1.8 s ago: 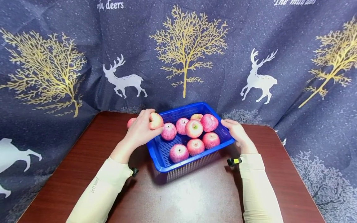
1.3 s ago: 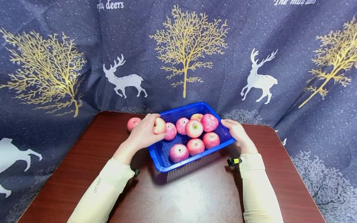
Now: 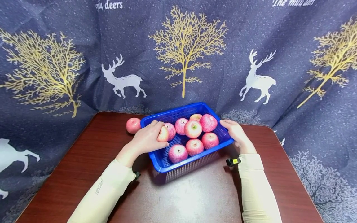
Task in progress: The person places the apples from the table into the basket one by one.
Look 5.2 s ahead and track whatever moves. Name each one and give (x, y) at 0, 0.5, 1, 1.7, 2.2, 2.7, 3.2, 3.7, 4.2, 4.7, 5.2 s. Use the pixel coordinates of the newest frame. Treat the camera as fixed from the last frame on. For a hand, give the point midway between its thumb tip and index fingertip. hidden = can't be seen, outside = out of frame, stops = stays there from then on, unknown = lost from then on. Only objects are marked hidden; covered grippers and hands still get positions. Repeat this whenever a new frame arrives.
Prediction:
yellow-red apple: (160, 134) (161, 136) (162, 138) (163, 140) (163, 141) stops
left hand: (166, 135) (166, 137) (167, 139) (167, 143) (167, 142) (166, 144) (166, 144) (168, 142) (167, 133) (156, 120) (141, 110)

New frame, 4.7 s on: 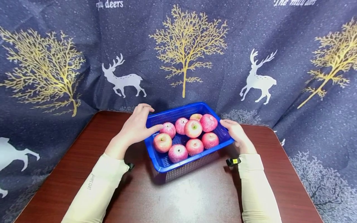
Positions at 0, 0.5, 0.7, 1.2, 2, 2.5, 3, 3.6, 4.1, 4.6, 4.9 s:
pinkish-red apple: (134, 125) (134, 125) (134, 125) (134, 125) (134, 125) (134, 124) (135, 124) (135, 124) (134, 123) (133, 122) (131, 118)
left hand: (156, 119) (141, 109) (135, 106) (131, 109) (134, 116) (138, 119) (139, 120) (139, 121) (138, 120) (135, 119) (132, 115)

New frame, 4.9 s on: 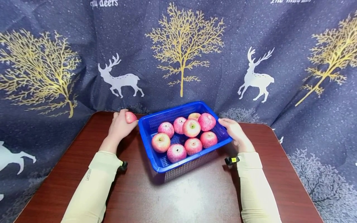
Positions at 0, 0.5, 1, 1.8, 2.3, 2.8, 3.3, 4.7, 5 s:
pinkish-red apple: (129, 118) (127, 112) (130, 109) (141, 108) (151, 111) (161, 116) (169, 122) (176, 130) (177, 131)
left hand: (130, 115) (127, 107) (130, 103) (142, 103) (153, 106) (163, 113) (171, 120) (181, 131) (181, 131)

